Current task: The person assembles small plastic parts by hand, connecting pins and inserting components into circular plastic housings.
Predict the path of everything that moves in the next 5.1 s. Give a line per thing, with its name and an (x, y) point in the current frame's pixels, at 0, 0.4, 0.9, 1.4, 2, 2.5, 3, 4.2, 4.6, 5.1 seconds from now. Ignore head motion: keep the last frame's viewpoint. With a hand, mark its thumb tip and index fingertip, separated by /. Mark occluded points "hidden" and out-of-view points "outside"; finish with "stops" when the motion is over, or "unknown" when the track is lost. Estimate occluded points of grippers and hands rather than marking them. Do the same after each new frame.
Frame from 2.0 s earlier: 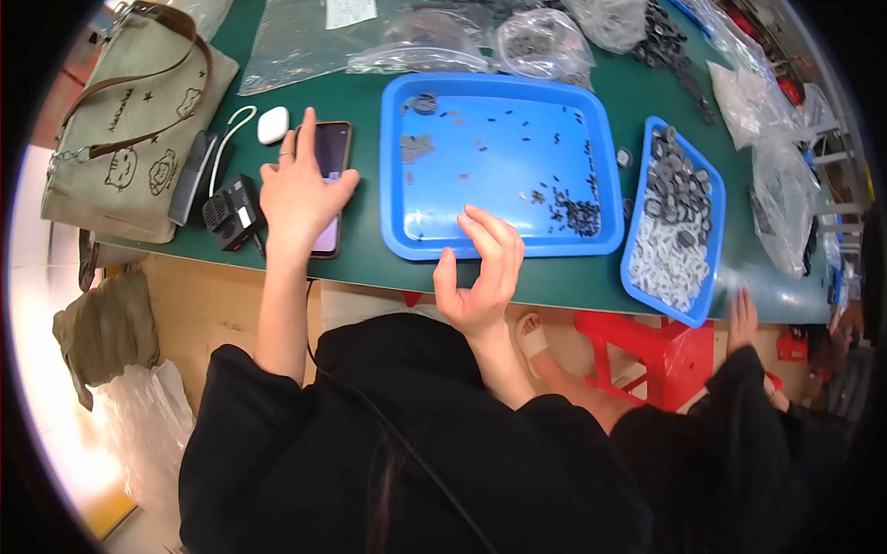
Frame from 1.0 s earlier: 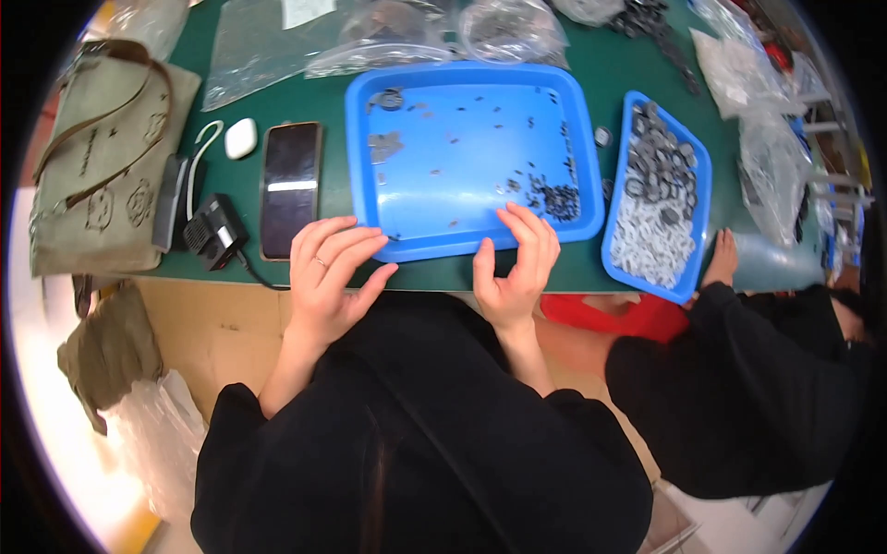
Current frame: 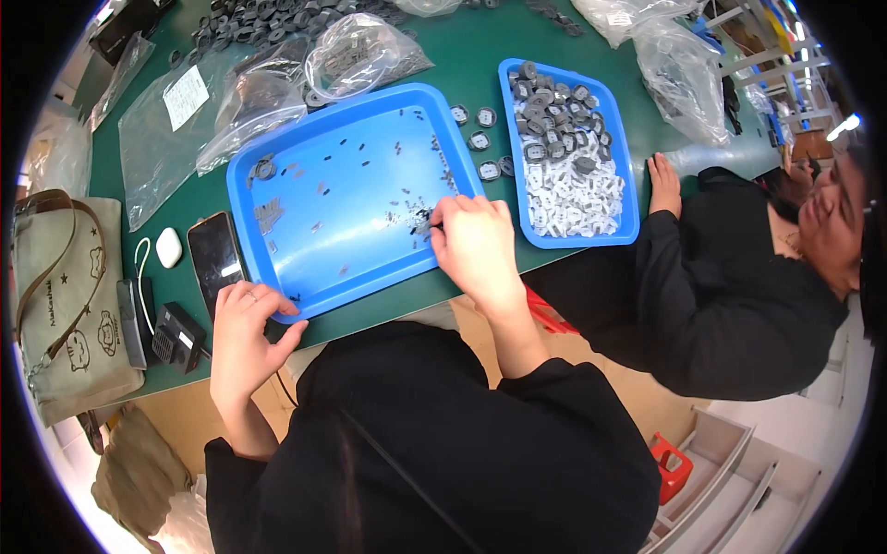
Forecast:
left hand: (295, 325)/(285, 315) (397, 245)/(393, 217) (402, 235)/(403, 224) (405, 239)/(401, 231) (400, 225)/(398, 219) (397, 224)/(395, 218) (396, 217)/(388, 218) (408, 232)/(397, 226) (401, 219)/(399, 210) (394, 224)/(388, 217)
right hand: (442, 228)/(442, 220) (435, 221)/(440, 217) (433, 218)/(432, 202) (433, 220)/(430, 207) (421, 223)/(426, 216) (414, 223)/(426, 229) (421, 220)/(428, 218) (428, 217)/(427, 208) (431, 215)/(435, 214) (422, 217)/(427, 214)

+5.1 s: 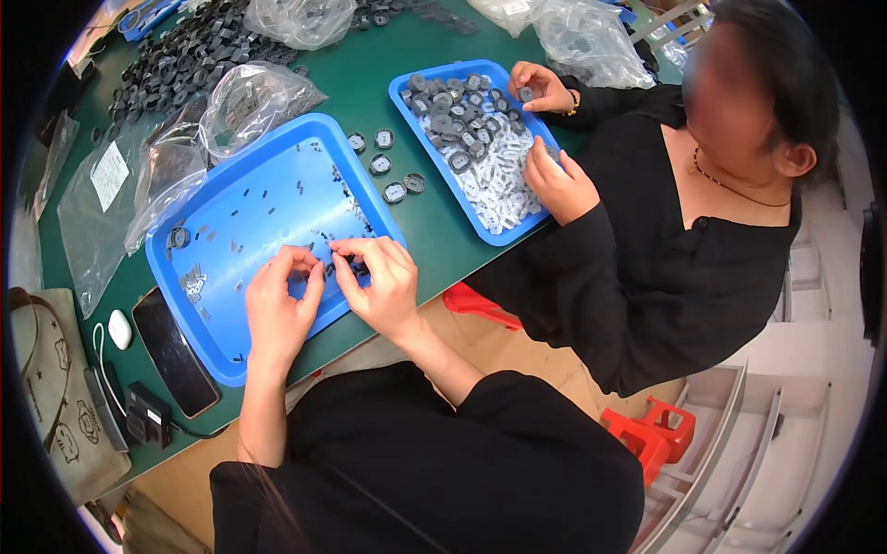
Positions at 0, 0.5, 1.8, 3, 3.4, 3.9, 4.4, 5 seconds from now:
small black plastic pin: (331, 249) (326, 261) (324, 266) stops
right hand: (340, 255)/(343, 251) (336, 264)/(339, 259) (335, 268)/(342, 267) stops

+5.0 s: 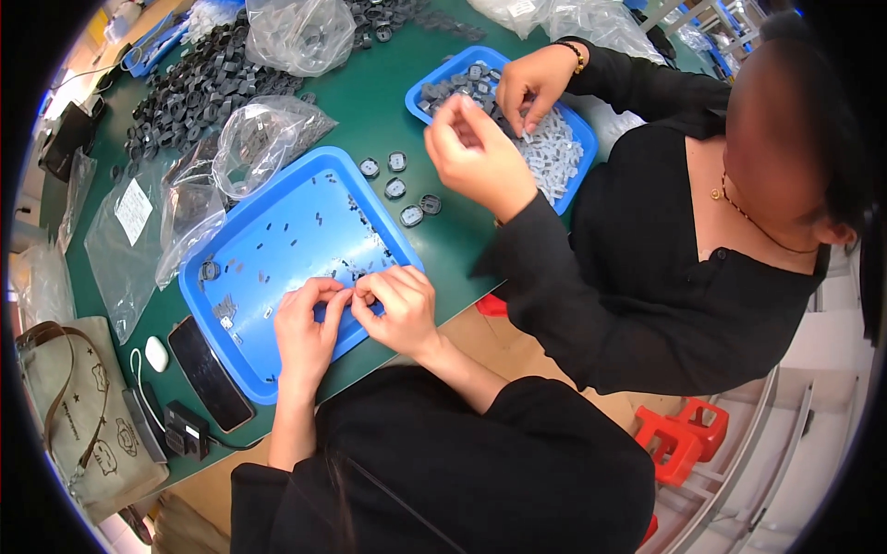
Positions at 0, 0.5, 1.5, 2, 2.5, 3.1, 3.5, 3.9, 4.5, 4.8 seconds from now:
small black plastic pin: (353, 289) (352, 290) hidden hidden hidden (348, 283) (308, 262) (314, 269) stops
left hand: (345, 294)/(336, 289) (346, 291)/(337, 288) (316, 288)/(302, 291) (354, 292)/(345, 289) (357, 303)/(352, 294) (339, 278)/(336, 269) (303, 268)/(308, 249) (308, 275)/(308, 255) stops
right hand: (359, 291)/(367, 295) (360, 289)/(367, 294) (368, 294)/(370, 283) (375, 290)/(382, 291) (369, 227)/(375, 223) (353, 288)/(362, 289) (318, 268)/(320, 262) stops

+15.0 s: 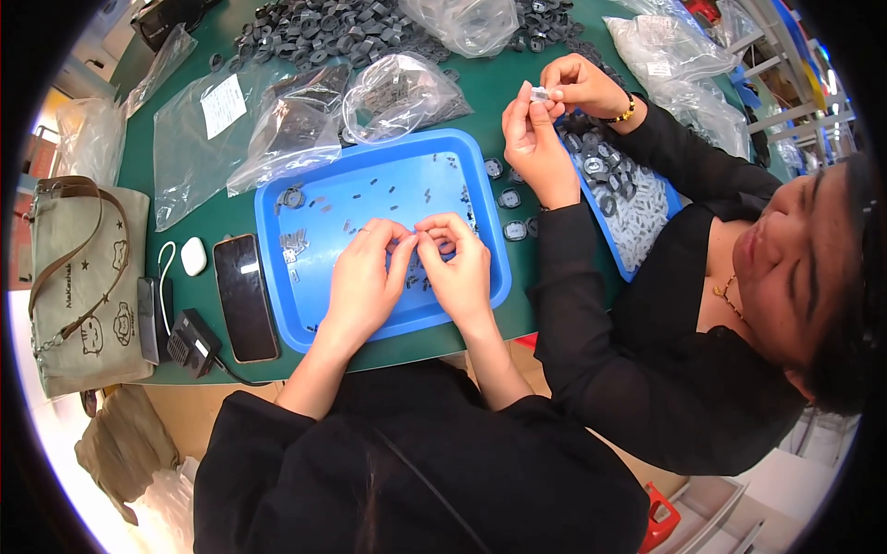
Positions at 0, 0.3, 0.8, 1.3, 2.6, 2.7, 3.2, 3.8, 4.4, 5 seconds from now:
left hand: (410, 242)/(401, 240) (411, 244)/(403, 240) (367, 204)/(369, 200) (367, 212)/(373, 202) (354, 207)/(376, 192) (355, 204)/(373, 194) (341, 206)/(356, 191) (332, 206)/(352, 202) (331, 207)/(352, 205) (369, 215)/(382, 195)
right hand: (421, 235)/(423, 227) (423, 229)/(426, 221) (399, 186)/(402, 176) (399, 193)/(400, 183) (374, 203)/(376, 198) (374, 203)/(375, 198) (420, 191)/(416, 180) (429, 213)/(426, 185) (413, 213)/(399, 196) (383, 217)/(376, 201)

